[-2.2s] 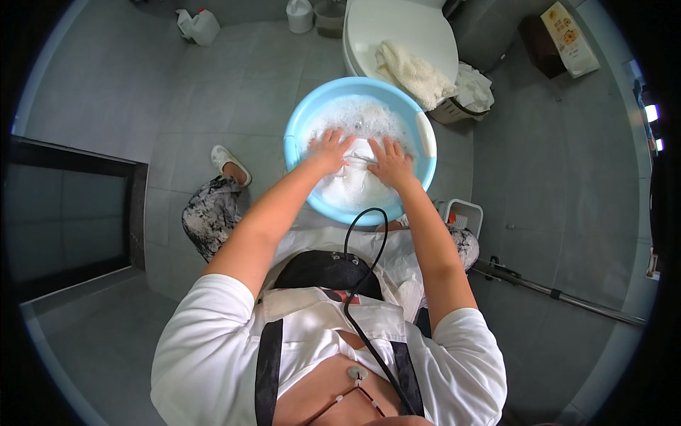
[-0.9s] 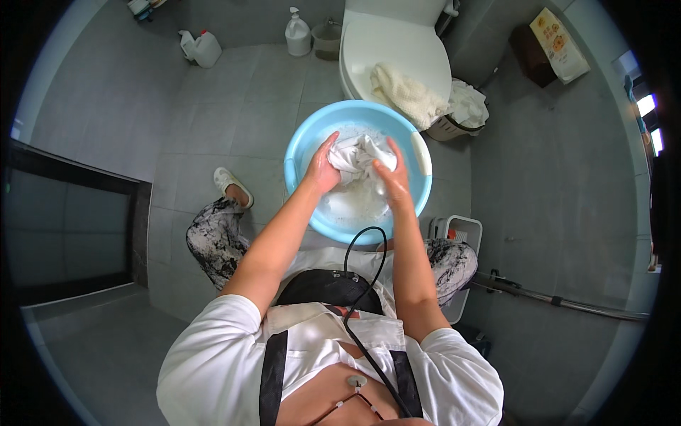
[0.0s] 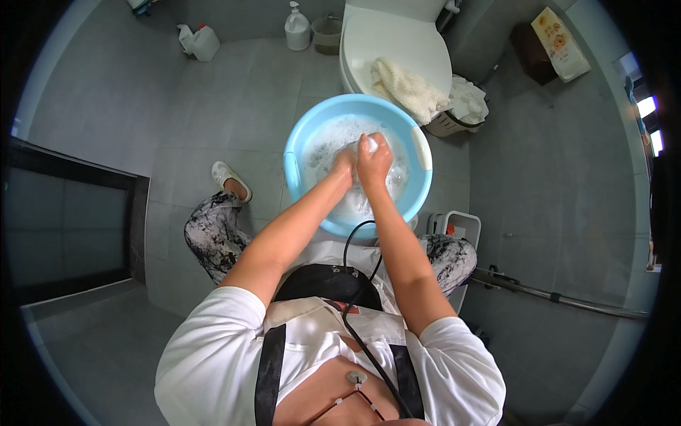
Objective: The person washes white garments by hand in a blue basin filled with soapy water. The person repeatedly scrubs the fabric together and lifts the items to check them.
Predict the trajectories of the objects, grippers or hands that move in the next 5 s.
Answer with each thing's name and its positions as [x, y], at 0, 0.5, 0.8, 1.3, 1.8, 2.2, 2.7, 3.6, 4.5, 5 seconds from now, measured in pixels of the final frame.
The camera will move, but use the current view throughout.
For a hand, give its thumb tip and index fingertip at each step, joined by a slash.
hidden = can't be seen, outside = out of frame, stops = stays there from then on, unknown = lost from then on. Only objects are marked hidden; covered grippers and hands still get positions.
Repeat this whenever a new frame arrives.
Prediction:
white garment: [361, 162] [347, 166] [355, 170] [353, 164] [353, 166] [357, 162] [357, 174] [352, 172] [362, 163] [371, 165]
left hand: [353, 144]/[363, 147] [324, 138]/[319, 137] [336, 172]/[336, 152] [321, 155]/[323, 142] [339, 137]/[347, 136] [346, 138]/[364, 142] [350, 151]/[365, 156] [334, 157]/[341, 146] [332, 135]/[343, 137] [357, 142]/[370, 142]
right hand: [361, 138]/[366, 140] [381, 175]/[379, 163] [373, 171]/[373, 160] [388, 155]/[386, 147] [361, 158]/[355, 141] [348, 149]/[358, 142] [365, 149]/[371, 150] [373, 176]/[373, 156] [381, 149]/[383, 133] [367, 144]/[374, 140]

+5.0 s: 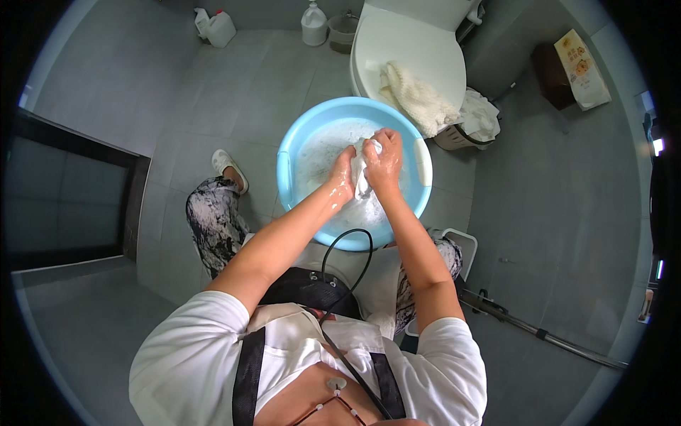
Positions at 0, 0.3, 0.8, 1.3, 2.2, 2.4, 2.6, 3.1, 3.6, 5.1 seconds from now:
white garment: [364, 167] [357, 170] [352, 174] [351, 183] [339, 165] [353, 164] [343, 167] [344, 166] [354, 178] [349, 176]
left hand: [355, 144]/[368, 145] [357, 152]/[368, 154] [335, 167]/[337, 147] [335, 181]/[344, 170] [339, 127]/[353, 138] [345, 135]/[356, 141] [348, 140]/[360, 146] [324, 143]/[315, 149] [337, 177]/[337, 155] [350, 146]/[355, 155]
right hand: [360, 146]/[368, 143] [352, 155]/[360, 153] [375, 179]/[375, 162] [369, 183]/[366, 169] [328, 182]/[338, 164] [349, 160]/[357, 152] [343, 159]/[348, 150] [374, 164]/[377, 151] [370, 179]/[375, 171] [366, 146]/[373, 143]

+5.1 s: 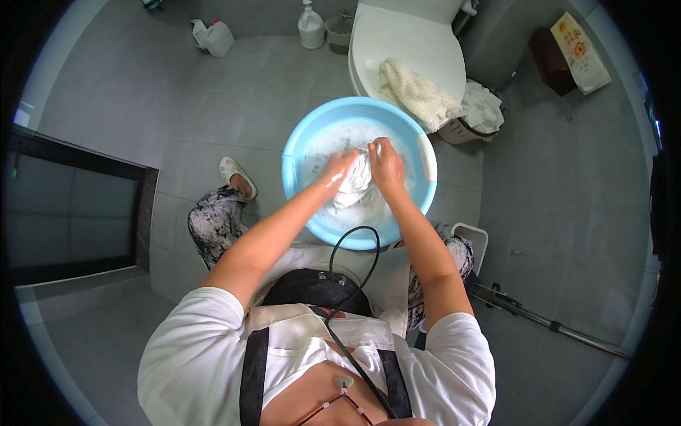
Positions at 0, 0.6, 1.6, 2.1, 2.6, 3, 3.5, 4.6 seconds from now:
white garment: [356, 179] [359, 199] [358, 167] [361, 172] [363, 188] [357, 186] [354, 162] [365, 159]
left hand: [355, 148]/[361, 157] [340, 183]/[345, 174] [360, 138]/[373, 142] [340, 147]/[344, 151] [353, 187]/[355, 170] [341, 167]/[348, 158] [341, 125]/[368, 129] [325, 131]/[330, 137]
right hand: [372, 147]/[379, 144] [376, 190]/[376, 181] [341, 172]/[350, 158] [385, 144]/[391, 144] [367, 189]/[370, 160] [383, 169]/[381, 166] [349, 182]/[348, 164] [414, 134]/[408, 133]

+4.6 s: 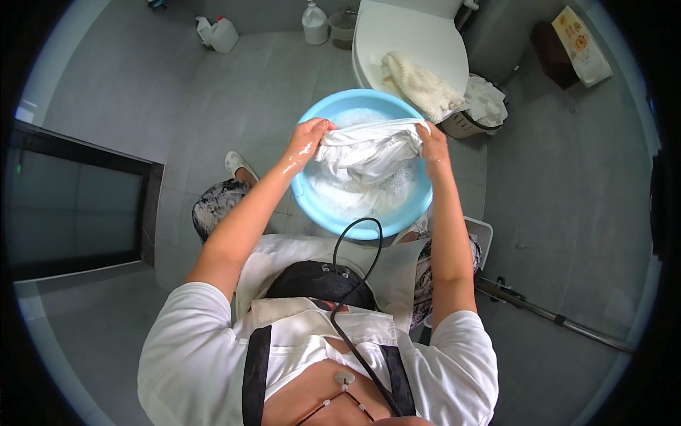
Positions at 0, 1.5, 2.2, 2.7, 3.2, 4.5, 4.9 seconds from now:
white garment: [368, 151] [357, 168] [359, 157] [363, 171] [370, 171] [367, 157] [364, 167]
left hand: [329, 123]/[334, 129] [333, 156]/[338, 146] [333, 161]/[327, 138] [349, 187]/[360, 158] [343, 161]/[337, 150] [353, 143]/[353, 139] [355, 158]/[355, 156]
right hand: [417, 126]/[411, 126] [396, 177]/[396, 163] [392, 170]/[395, 156] [371, 178]/[379, 156] [397, 170]/[403, 165] [382, 159]/[394, 140] [375, 165]/[383, 158]

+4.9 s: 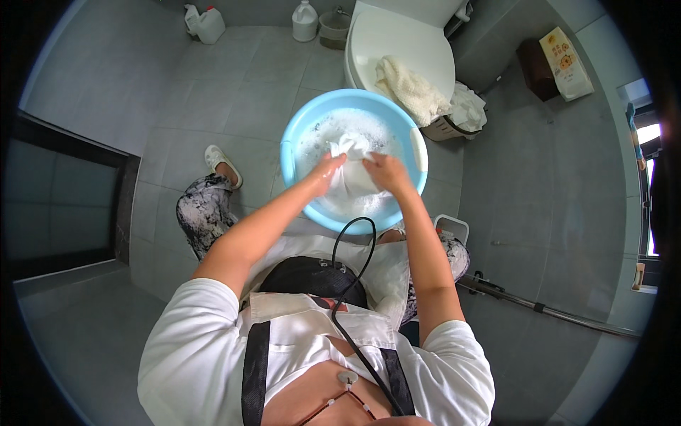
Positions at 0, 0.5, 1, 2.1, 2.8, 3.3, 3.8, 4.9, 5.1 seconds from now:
white garment: [353, 165] [356, 150] [353, 154] [337, 157] [361, 158] [354, 151] [349, 169] [354, 155] [353, 158]
left hand: [345, 156]/[344, 153] [343, 108]/[361, 123] [333, 156]/[335, 142] [335, 120]/[343, 127] [309, 126]/[315, 131] [349, 138]/[349, 137] [323, 136]/[334, 139] [348, 123]/[366, 133] [346, 128]/[357, 136]
right hand: [366, 163]/[372, 157] [383, 136]/[381, 123] [371, 175]/[369, 158] [329, 175]/[333, 160] [396, 143]/[385, 149] [371, 133]/[370, 137] [357, 152]/[368, 147] [351, 146]/[352, 145] [357, 141]/[358, 143]

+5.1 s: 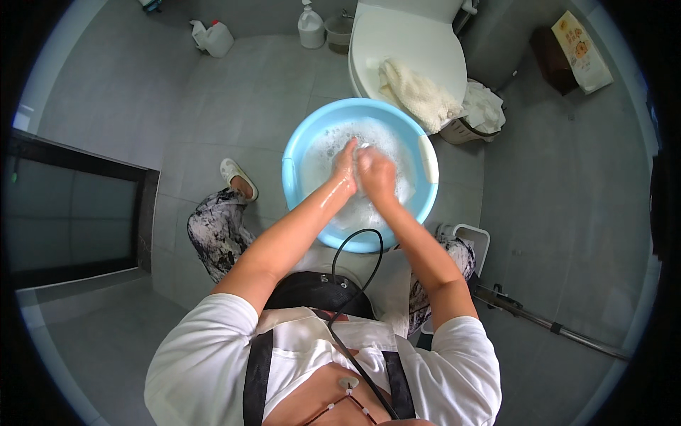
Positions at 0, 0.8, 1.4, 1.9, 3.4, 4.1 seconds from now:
left hand: [351, 139]/[363, 146] [317, 161]/[329, 153] [343, 166]/[341, 156] [327, 148]/[332, 140] [344, 148]/[337, 142] [328, 147]/[324, 130]
right hand: [360, 153]/[362, 155] [414, 162]/[404, 146] [388, 170]/[385, 165] [393, 157]/[390, 145] [374, 163]/[380, 140] [408, 141]/[414, 112]

